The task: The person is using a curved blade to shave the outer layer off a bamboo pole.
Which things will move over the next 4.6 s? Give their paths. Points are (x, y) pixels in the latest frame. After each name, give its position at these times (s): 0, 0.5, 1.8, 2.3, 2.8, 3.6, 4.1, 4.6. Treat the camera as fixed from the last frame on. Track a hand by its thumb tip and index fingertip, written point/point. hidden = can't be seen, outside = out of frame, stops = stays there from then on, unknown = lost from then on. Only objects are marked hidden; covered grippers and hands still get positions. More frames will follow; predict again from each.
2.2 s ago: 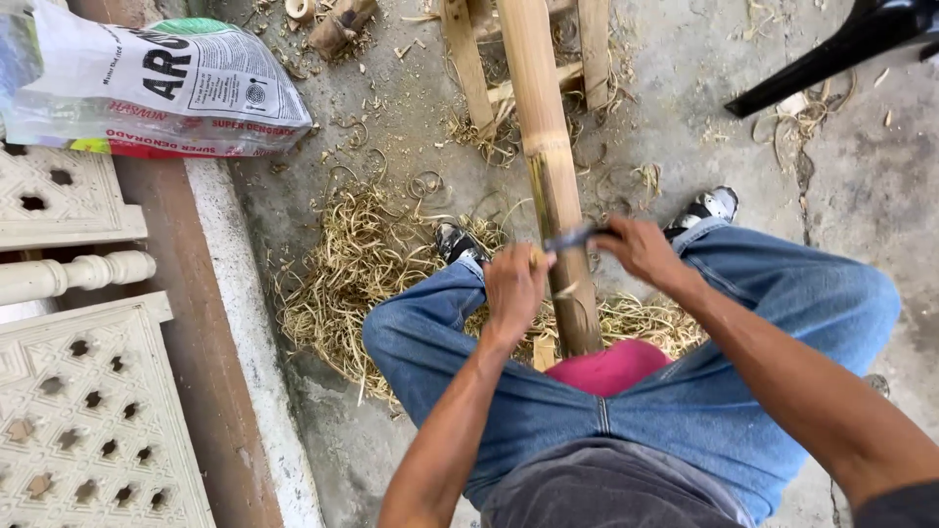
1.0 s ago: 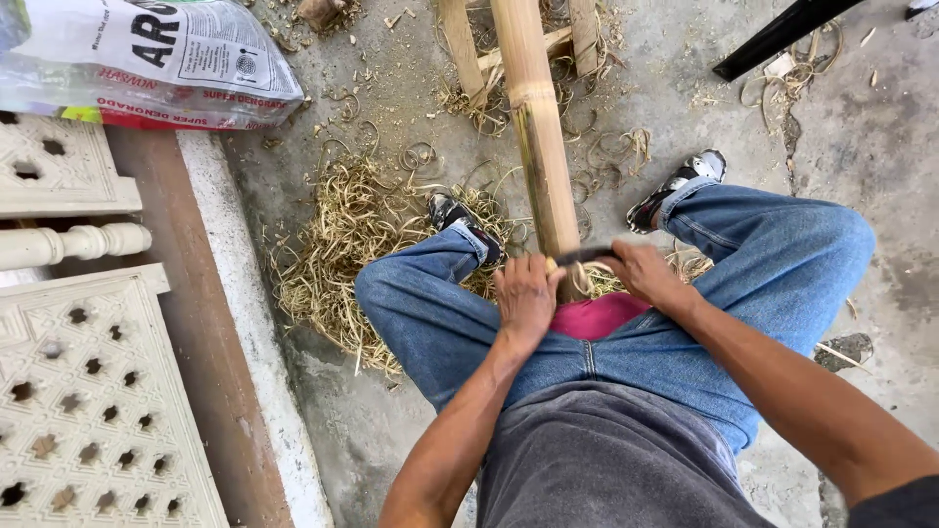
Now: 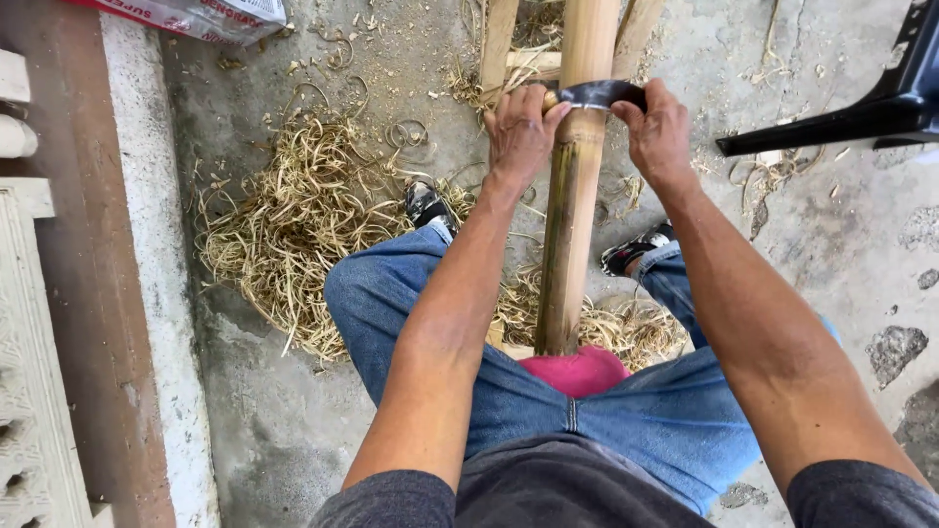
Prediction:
curved sickle blade: (591, 94) (587, 191) (587, 136) (584, 236) (573, 270) (583, 168) (558, 319) (584, 130)
left hand: (567, 108)/(549, 102) (563, 203)/(541, 194) (564, 147)/(546, 142) (560, 245)/(543, 237) (546, 277)/(533, 276) (558, 176)/(543, 174) (536, 320)/(523, 314) (565, 144)/(543, 141)
right hand: (616, 100)/(633, 104) (606, 200)/(631, 206) (611, 143)/(640, 150) (605, 246)/(633, 257) (603, 280)/(613, 287) (601, 175)/(630, 186) (575, 335)/(602, 343) (606, 136)/(634, 144)

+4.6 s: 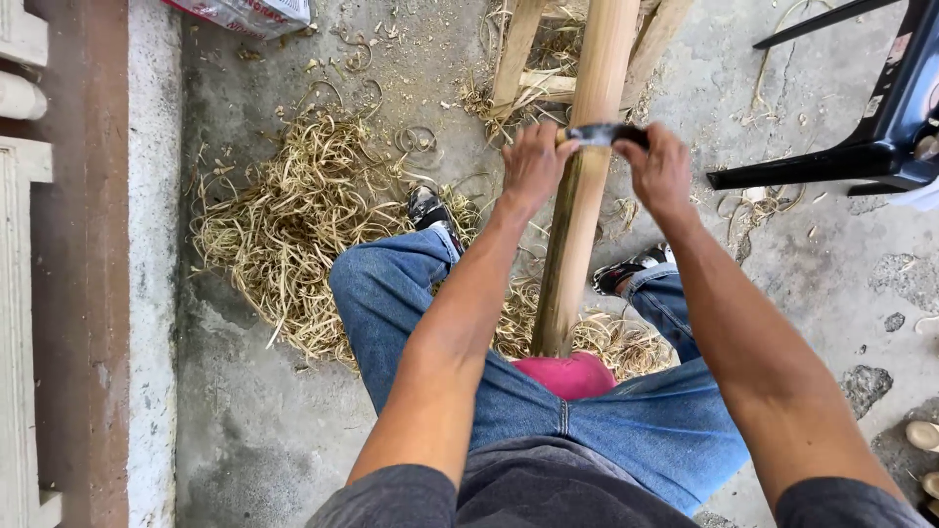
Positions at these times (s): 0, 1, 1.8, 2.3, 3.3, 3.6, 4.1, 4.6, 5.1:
curved sickle blade: (596, 133) (582, 337) (606, 216) (601, 203) (562, 248) (430, 146) (411, 154) (407, 149) (405, 129)
long bamboo pole: (587, 169) (587, 169) (587, 169) (587, 169) (587, 169) (587, 169) (587, 169) (587, 169) (613, 151)
left hand: (577, 145)/(557, 141) (558, 346)/(540, 347) (581, 224)/(561, 227) (581, 210)/(559, 207) (523, 276)/(517, 292) (414, 228)/(427, 244) (390, 231)/(409, 249) (388, 228)/(406, 243) (383, 214)/(406, 230)
right hand: (616, 141)/(640, 152) (622, 348)/(629, 349) (633, 210)/(653, 196) (618, 211)/(636, 218) (664, 309)/(670, 298) (612, 306)/(617, 299) (610, 320)/(609, 315) (705, 328)/(723, 277) (551, 263)/(610, 249)

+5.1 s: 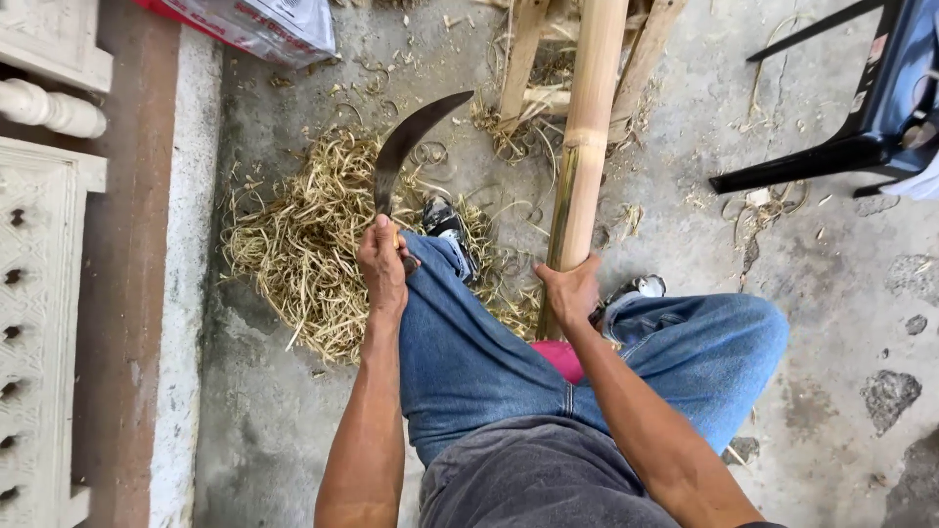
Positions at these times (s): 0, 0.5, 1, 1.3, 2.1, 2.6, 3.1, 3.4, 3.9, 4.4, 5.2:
curved sickle blade: (399, 144) (400, 144) (529, 165) (594, 144) (593, 119) (585, 144) (584, 157) (594, 117) (588, 149) (576, 191) (582, 186)
left hand: (379, 218)/(399, 234) (378, 214)/(397, 229) (477, 198)/(472, 213) (571, 155)/(553, 162) (576, 116)/(554, 121) (564, 140)/(546, 147) (562, 160)/(545, 170) (578, 118)/(555, 122) (567, 153)/(548, 162) (554, 189)/(535, 199) (564, 191)/(544, 187)
right hand: (534, 266)/(588, 254) (539, 284)/(555, 272) (700, 207)/(705, 209) (614, 151)/(629, 141) (609, 132)/(617, 142) (610, 154)/(610, 160) (610, 154)/(625, 168) (611, 127)/(627, 137) (610, 149)/(620, 155) (598, 192)/(604, 203) (596, 196)/(620, 206)

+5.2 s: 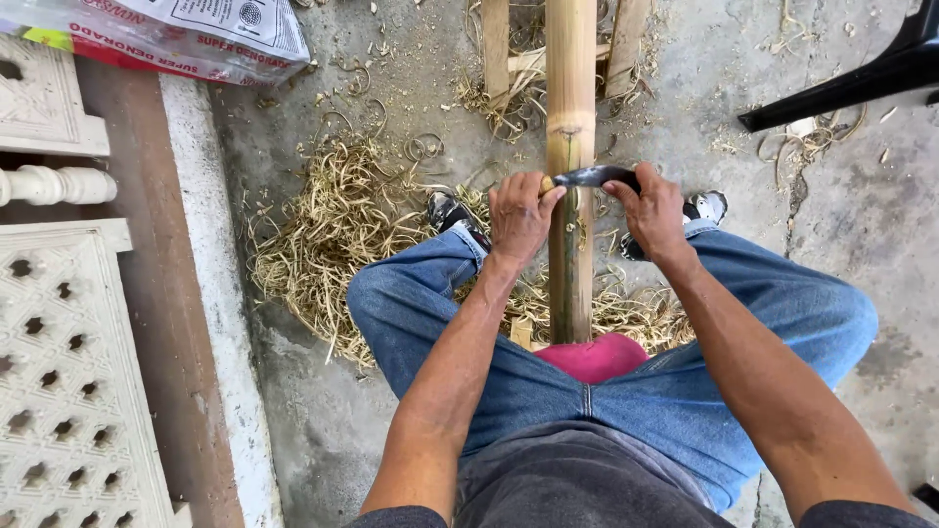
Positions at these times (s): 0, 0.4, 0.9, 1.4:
curved sickle blade: (587, 176) (582, 245) (587, 161) (586, 153)
left hand: (565, 190)/(542, 187) (563, 257)/(542, 250) (565, 172)/(545, 170) (567, 170)/(545, 164)
right hand: (606, 183)/(636, 187) (603, 249)/(627, 257) (610, 165)/(617, 166) (603, 161)/(627, 161)

